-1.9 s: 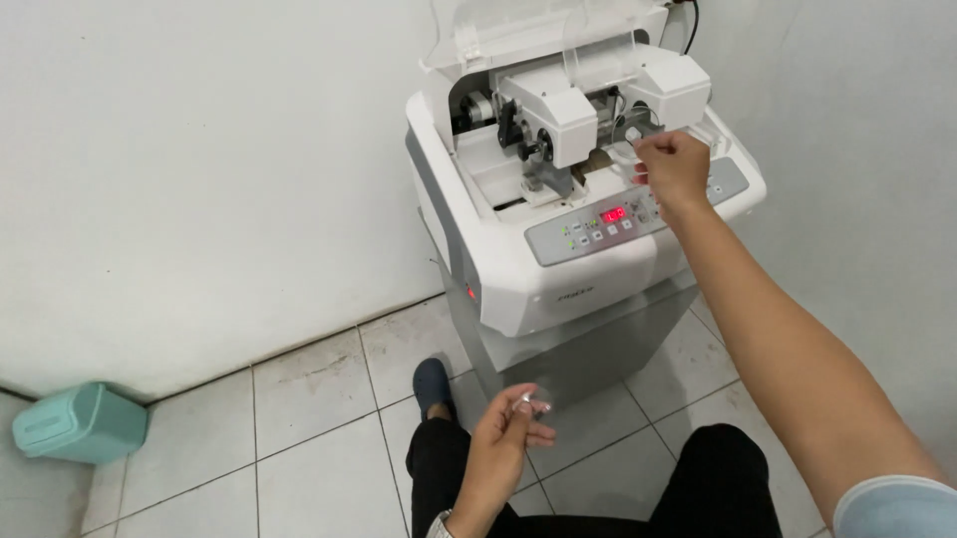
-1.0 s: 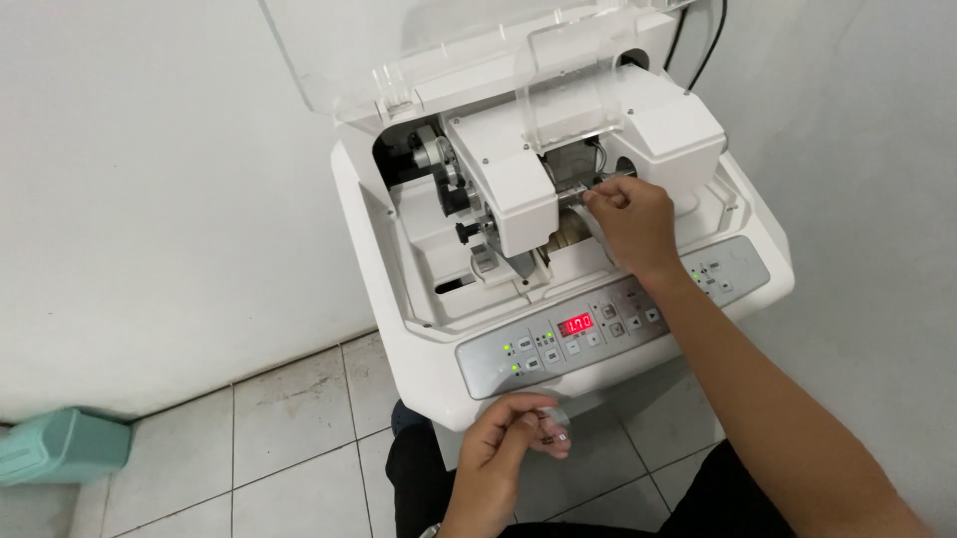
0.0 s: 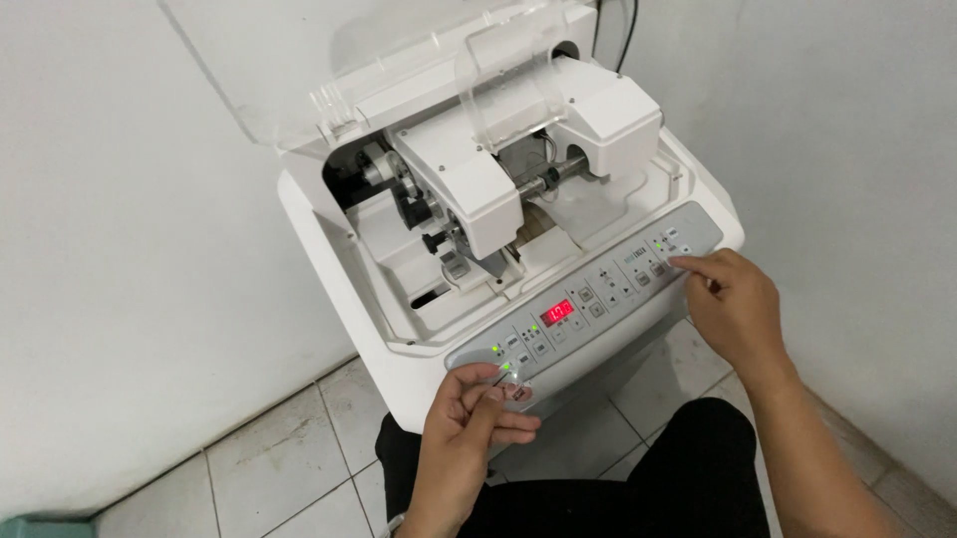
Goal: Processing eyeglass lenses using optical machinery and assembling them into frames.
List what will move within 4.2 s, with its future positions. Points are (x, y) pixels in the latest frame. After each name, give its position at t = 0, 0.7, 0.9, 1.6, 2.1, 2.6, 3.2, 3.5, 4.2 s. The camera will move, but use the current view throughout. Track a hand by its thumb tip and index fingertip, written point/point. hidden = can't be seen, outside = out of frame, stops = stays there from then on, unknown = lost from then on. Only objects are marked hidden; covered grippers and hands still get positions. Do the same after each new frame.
clear lens template: (513, 392) (527, 361) (544, 337) (519, 310) (459, 255) hidden hidden hidden hidden
left hand: (494, 388)/(502, 372) (513, 336)/(509, 359) (451, 267)/(425, 237) (431, 216)/(453, 261) (428, 221)/(443, 249) (436, 227)/(440, 228) (429, 224)/(432, 233) (426, 221)/(445, 238) (434, 220)/(456, 244)
right hand: (703, 278)/(667, 265) (549, 350)/(530, 338) (572, 318)/(556, 317) (525, 274)/(505, 277) (466, 241)/(481, 242) (466, 244)/(482, 245) (465, 240)/(480, 252) stops

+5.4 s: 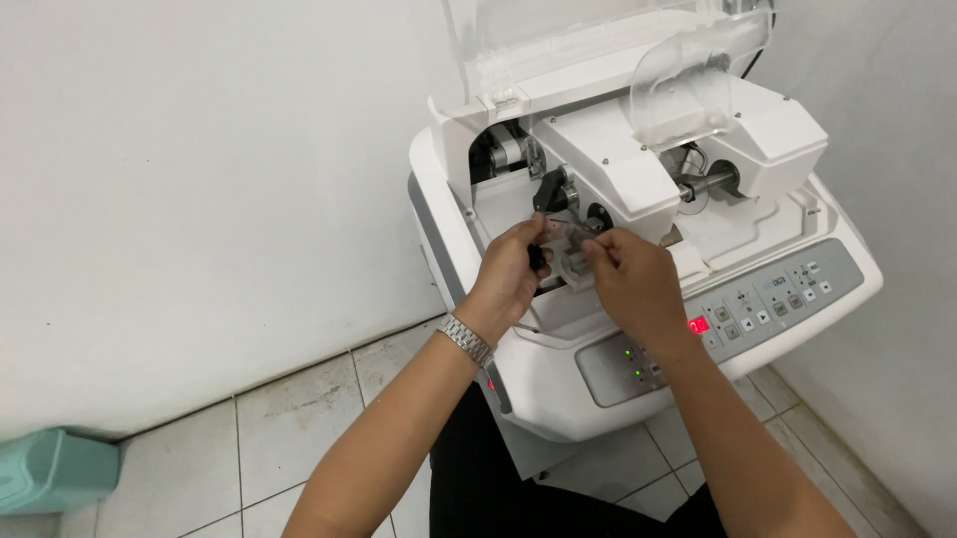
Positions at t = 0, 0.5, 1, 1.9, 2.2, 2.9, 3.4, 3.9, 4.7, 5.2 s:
clear lens template: (568, 248) (569, 247) (582, 250) (588, 232) (589, 230) (595, 231) stops
black clamping knob: (535, 257) (550, 262) (543, 264) hidden hidden hidden (608, 300) (633, 299) (593, 234) (590, 232)
left hand: (546, 214)/(554, 228) (546, 218)/(571, 238) (556, 236)/(582, 245) (586, 265)/(590, 279) (593, 265)/(595, 279) (591, 261)/(600, 273) (595, 281)/(620, 263) (642, 304)/(640, 267) (583, 222)/(562, 223) (577, 218)/(558, 221)
right hand: (590, 242)/(589, 258) (592, 236)/(600, 249) (646, 279)/(618, 258) (594, 234)/(608, 251) (597, 234)/(610, 255) (601, 249)/(614, 263) (642, 301)/(632, 307) (631, 279)/(621, 310) (709, 320)/(691, 339) (714, 328)/(697, 346)

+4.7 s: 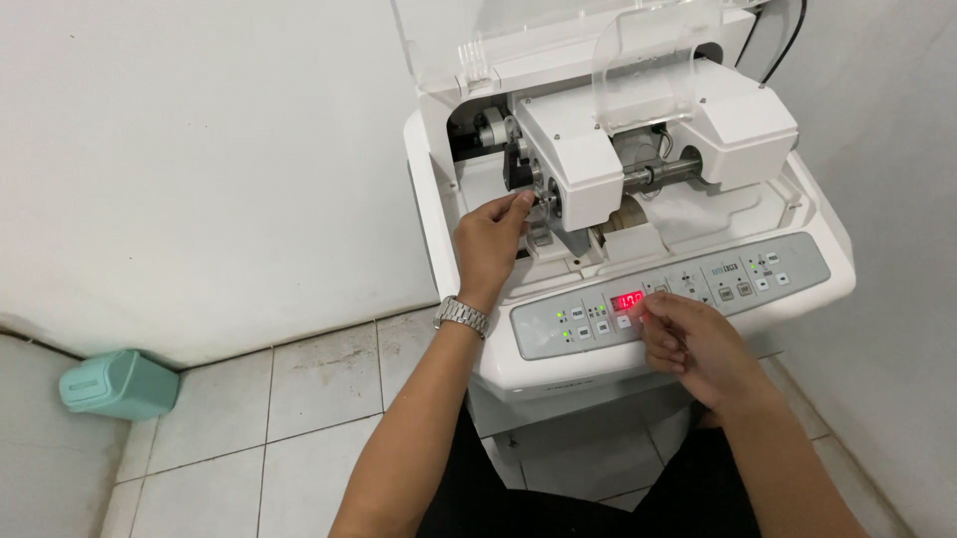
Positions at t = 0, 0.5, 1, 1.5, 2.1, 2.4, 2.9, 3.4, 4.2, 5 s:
large clear hinged machine lid: (553, 18) (553, 18) (553, 18) (553, 18) (553, 18) (553, 18) (553, 18) (553, 18) (553, 18) outside
left hand: (534, 194)/(522, 195) (530, 190)/(521, 195) (528, 199)/(521, 188) (504, 174)/(528, 191) (498, 190)/(520, 190) (502, 182)/(530, 197) (530, 207)/(530, 194) (537, 209)/(526, 208) outside/(550, 10) (727, 53)/(705, 39)
right hand: (652, 300)/(632, 317) (653, 307)/(633, 322) (653, 311)/(638, 325) (662, 312)/(645, 329) (688, 314)/(661, 324) (721, 305)/(709, 308) (722, 293)/(744, 324) (727, 293)/(752, 325) (760, 67)/(771, 8) (751, 250)/(739, 224)

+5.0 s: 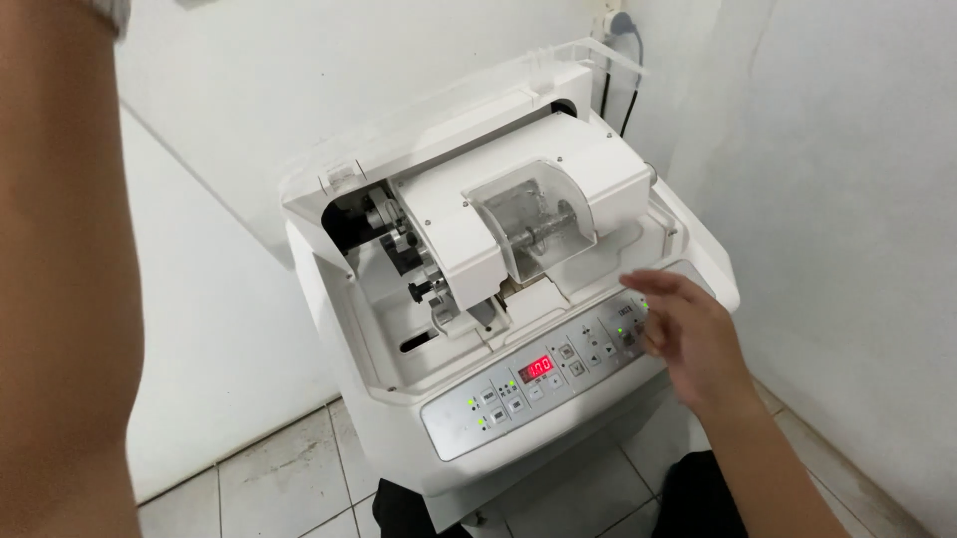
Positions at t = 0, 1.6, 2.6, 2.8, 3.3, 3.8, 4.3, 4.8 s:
left hand: (553, 147)/(528, 137) outside outside outside outside outside unknown
right hand: (648, 299)/(633, 273) outside outside outside outside outside outside outside

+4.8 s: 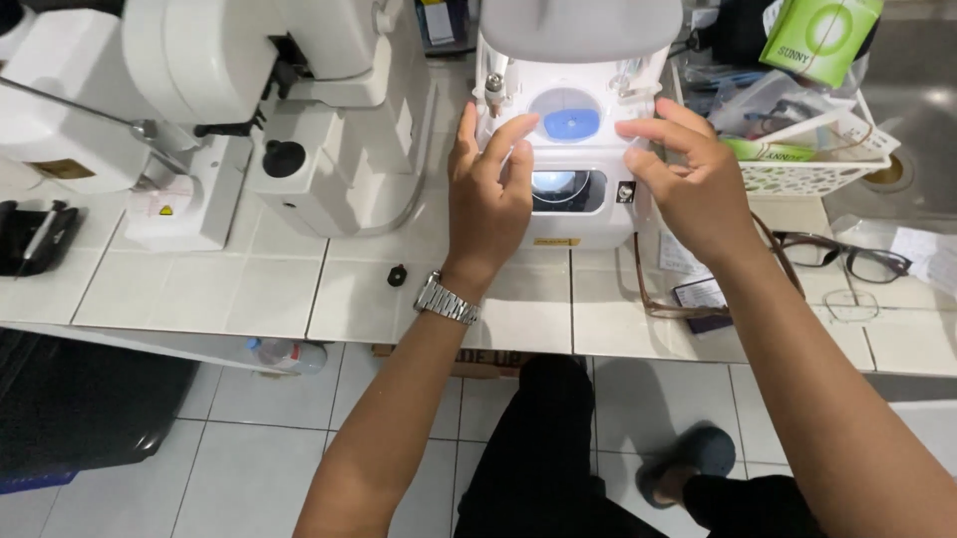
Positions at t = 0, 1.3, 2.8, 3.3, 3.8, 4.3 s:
right hand: (631, 156)/(620, 128) (619, 169)/(599, 130) (628, 164)/(617, 129) (663, 145)/(676, 202) (664, 150)/(653, 180) (661, 153)/(658, 191)

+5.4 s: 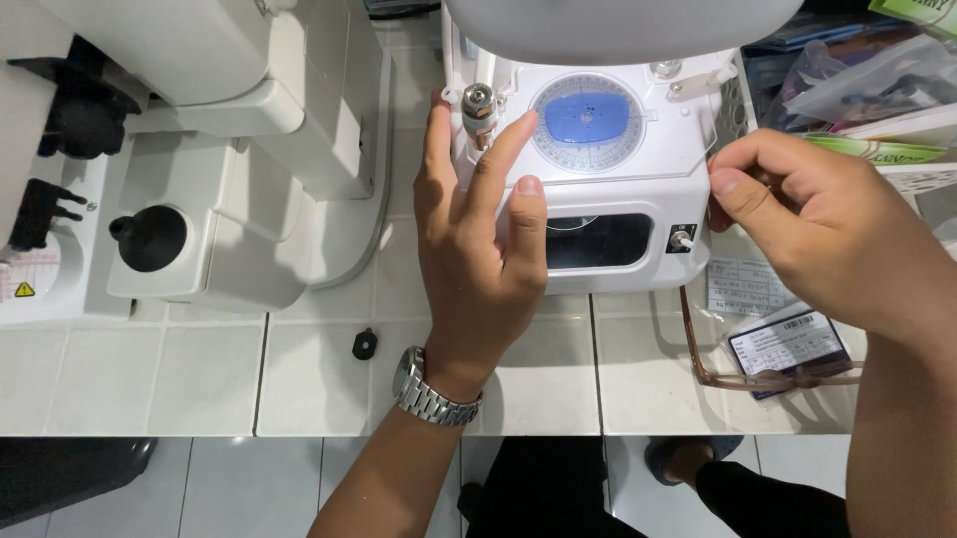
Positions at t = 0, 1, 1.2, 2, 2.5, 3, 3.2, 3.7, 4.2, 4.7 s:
left hand: (521, 188)/(528, 127) (521, 185)/(528, 125) (519, 185)/(527, 124) (518, 184)/(526, 126) (522, 187)/(526, 126) (523, 194)/(528, 130) (523, 190)/(529, 129) (524, 186)/(525, 122) (590, 288)/(588, 226) (573, 179)/(589, 114)
right hand: (720, 176)/(708, 206) (723, 199)/(711, 180) (727, 197)/(707, 179) (729, 195)/(704, 189) (742, 203)/(719, 168) (719, 177)/(705, 186) (720, 173)/(704, 191) (716, 175)/(693, 177) (916, 310)/(850, 286) outside

